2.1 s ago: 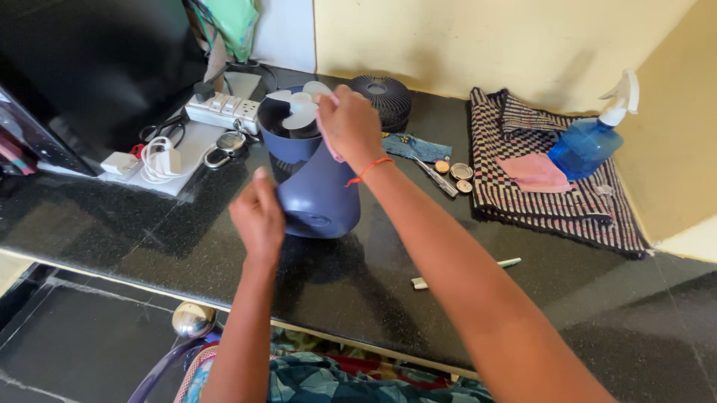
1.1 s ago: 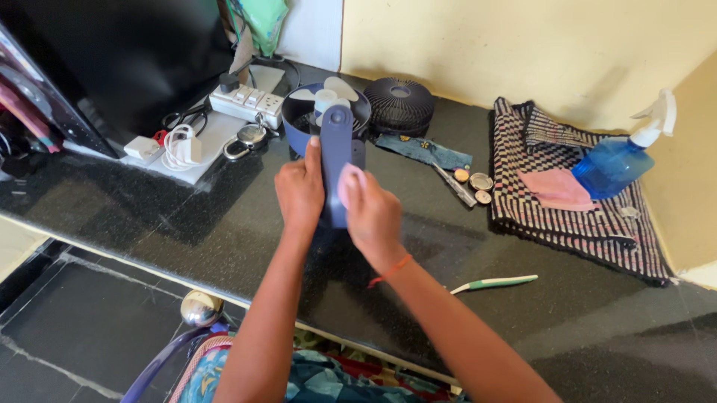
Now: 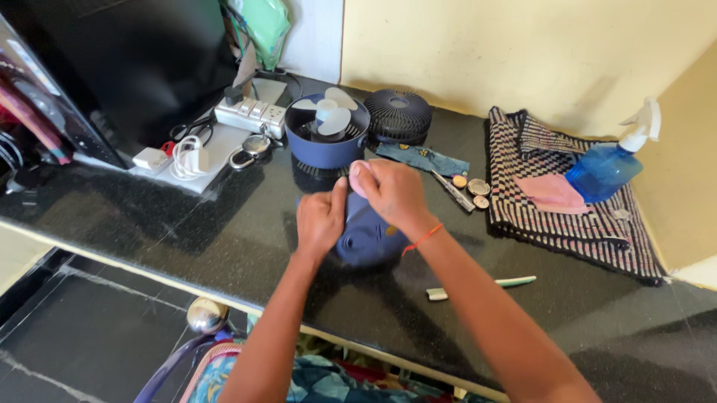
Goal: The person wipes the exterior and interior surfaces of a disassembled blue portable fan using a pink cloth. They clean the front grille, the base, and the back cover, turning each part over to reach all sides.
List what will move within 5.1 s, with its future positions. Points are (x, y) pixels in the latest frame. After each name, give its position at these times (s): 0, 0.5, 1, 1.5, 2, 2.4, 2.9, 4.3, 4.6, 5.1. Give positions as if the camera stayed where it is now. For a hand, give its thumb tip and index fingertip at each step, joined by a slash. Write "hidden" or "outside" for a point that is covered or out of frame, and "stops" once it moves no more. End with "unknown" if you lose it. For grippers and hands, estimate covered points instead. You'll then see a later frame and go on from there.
blue U-shaped fan base: (364, 229) (364, 227) (362, 227) (359, 219) (359, 206) (364, 205) (355, 206) (350, 200) (337, 217) (342, 192)
pink wiping cloth: (358, 176) (343, 187) (335, 183) (339, 190) (360, 197) (387, 200) (368, 200) (361, 207) (331, 151) (329, 205)
left hand: (344, 180)/(336, 213) (340, 181)/(340, 208) (336, 180)/(336, 207) (332, 180)/(331, 205) (331, 180)/(330, 206) (332, 180)/(328, 206) (328, 187)/(328, 218) (323, 200)/(325, 234) (309, 199)/(310, 230) (315, 196)/(318, 220)
right hand: (359, 171)/(368, 180) (345, 190)/(342, 171) (342, 181)/(336, 168) (349, 188)/(345, 171) (362, 205)/(376, 179) (376, 200)/(398, 186) (363, 201)/(381, 175) (363, 206)/(383, 175) (337, 151)/(353, 111) (329, 206)/(339, 165)

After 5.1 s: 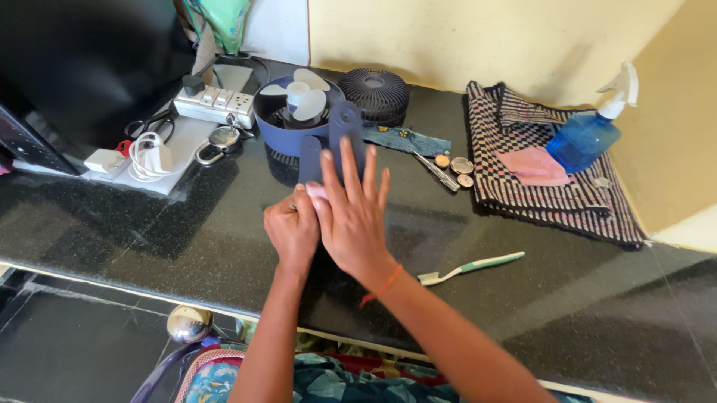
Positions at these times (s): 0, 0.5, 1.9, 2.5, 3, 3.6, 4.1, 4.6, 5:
blue U-shaped fan base: (328, 179) (318, 203) (329, 184) (280, 213) (303, 212) (304, 202) (337, 205) (326, 208) (331, 202)
pink wiping cloth: (317, 194) (311, 135) (276, 188) (293, 197) (341, 192) (339, 221) (409, 165) (418, 159) (323, 208)
left hand: (300, 185)/(305, 211) (271, 192)/(284, 204) (252, 188)/(284, 194) (230, 199)/(257, 190) (243, 204)/(267, 196) (241, 207)/(264, 198) (246, 196)/(266, 174) (266, 195)/(264, 184) (266, 194)/(265, 185)
right hand: (316, 195)/(325, 150) (309, 101)/(310, 134) (270, 194)/(289, 196) (288, 181)/(298, 198) (345, 163)/(337, 152) (340, 205)/(343, 172) (428, 145)/(400, 138) (419, 146)/(443, 135) (315, 229)/(303, 224)

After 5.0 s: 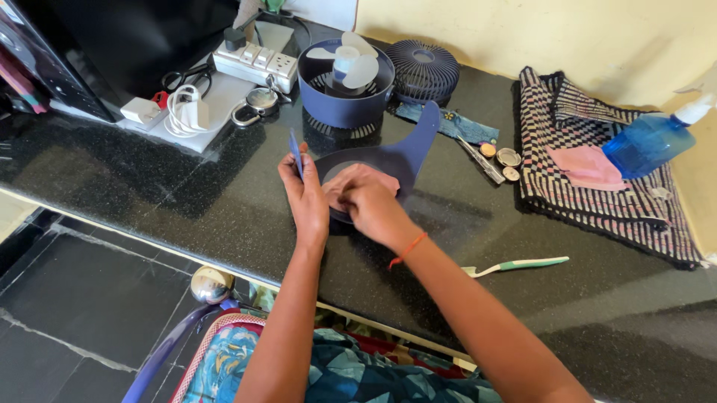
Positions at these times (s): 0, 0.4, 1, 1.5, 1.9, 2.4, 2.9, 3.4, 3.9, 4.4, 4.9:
blue U-shaped fan base: (370, 177) (366, 179) (364, 185) (367, 180) (369, 181) (370, 183) (369, 180) (361, 180) (363, 187) stops
pink wiping cloth: (361, 182) (353, 166) (355, 180) (340, 189) (336, 194) (344, 177) (333, 168) (325, 197) (362, 158) (357, 157) (354, 166)
right hand: (350, 203)/(339, 197) (356, 193)/(343, 182) (358, 210)/(349, 206) (348, 204)/(318, 201) (338, 205)/(323, 200) (331, 198)/(325, 190) (326, 200)/(315, 180) (335, 199)/(317, 193) (337, 190)/(333, 174) (352, 184)/(342, 168) (365, 189)/(350, 180)

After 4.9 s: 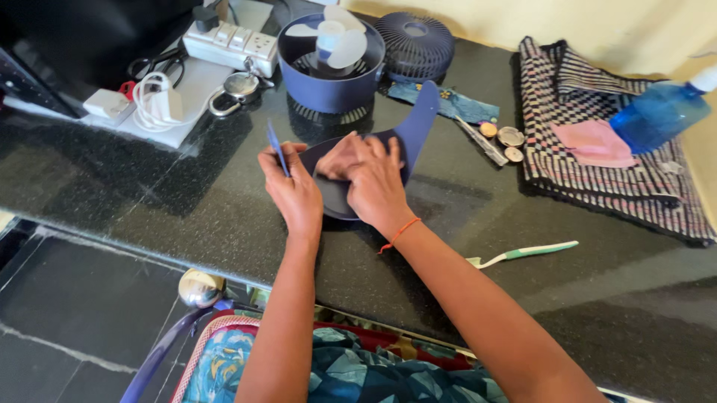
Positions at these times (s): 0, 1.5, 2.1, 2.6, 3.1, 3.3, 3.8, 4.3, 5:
blue U-shaped fan base: (347, 181) (351, 177) (347, 167) (349, 173) (348, 170) (360, 170) (355, 178) (348, 173) (345, 174)
pink wiping cloth: (342, 157) (324, 162) (361, 215) (382, 222) (362, 193) (339, 198) (384, 174) (375, 176) (366, 175)
left hand: (288, 144)/(290, 152) (288, 143)/(291, 149) (287, 140)/(288, 146) (288, 142)/(290, 151) (287, 143)/(288, 144) (298, 156)/(299, 154) (301, 165)/(303, 165) (301, 168)/(301, 165) (288, 156)/(290, 165)
right hand: (355, 182)/(338, 173) (325, 157)/(342, 160) (335, 196)/(338, 195) (380, 194)/(384, 195) (370, 220)/(348, 205) (348, 238)/(326, 214) (383, 191)/(374, 164) (370, 170)/(370, 164) (361, 170)/(363, 170)

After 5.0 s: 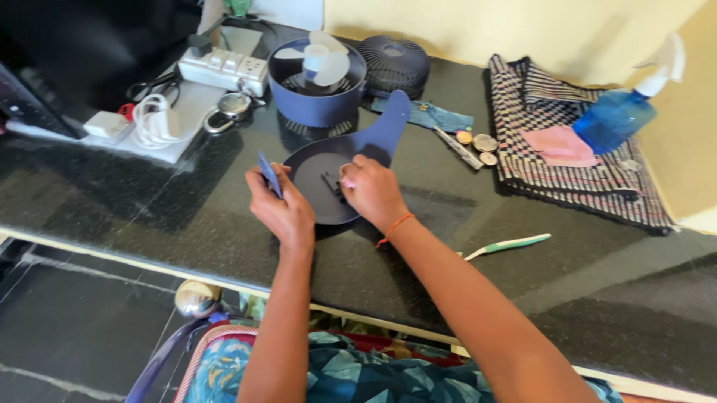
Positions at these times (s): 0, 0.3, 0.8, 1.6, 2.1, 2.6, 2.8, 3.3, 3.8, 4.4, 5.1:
blue U-shaped fan base: (328, 179) (326, 179) (329, 186) (328, 185) (326, 183) (326, 184) (346, 181) (344, 181) (332, 182) (343, 187) (334, 179)
pink wiping cloth: (348, 181) hidden hidden hidden hidden (349, 148) (305, 175) (300, 173) (337, 152) (297, 178) (328, 174)
left hand: (275, 164)/(277, 173) (272, 161)/(276, 171) (276, 165)/(269, 174) (276, 163)/(267, 168) (289, 194)/(262, 166) (283, 198)/(263, 165) (288, 195)/(268, 164) (289, 199)/(264, 166) (288, 200)/(264, 165) (263, 178)/(269, 168) (258, 178)/(269, 166)
right hand: (343, 177)/(346, 177) (345, 186)/(350, 183) (337, 181)/(342, 180) (343, 183)/(348, 185) (335, 175)/(345, 175) (340, 156)/(344, 148) (306, 196)/(295, 189) (302, 193)/(293, 178) (332, 162)/(340, 153) (304, 202)/(293, 190) (318, 217)/(307, 214)

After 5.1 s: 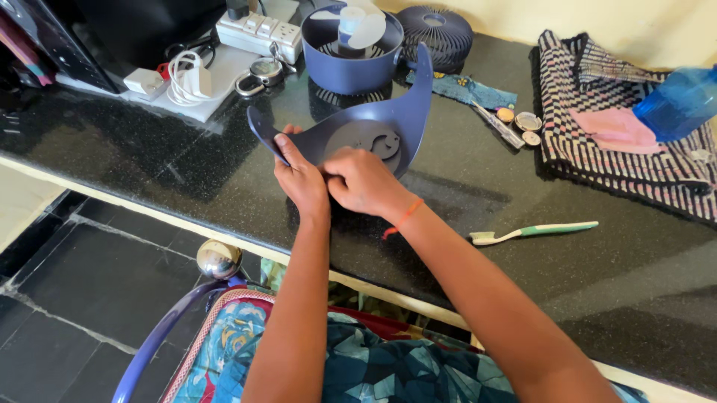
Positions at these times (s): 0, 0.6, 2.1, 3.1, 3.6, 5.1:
blue U-shaped fan base: (356, 143) (359, 159) (330, 148) (360, 125) (380, 154) (403, 132)
pink wiping cloth: (351, 138) (376, 137) (419, 134) (446, 149) (384, 74) (469, 154)
left hand: (280, 134)/(292, 126) (300, 128)/(301, 126) (252, 108)/(283, 110) (305, 122)/(309, 107) (380, 148)/(368, 115) (412, 156)/(394, 125)
right hand: (337, 181)/(326, 178) (358, 158)/(374, 137) (387, 171)/(407, 154) (457, 116)/(446, 102) (388, 83)/(406, 30) (492, 118)/(475, 140)

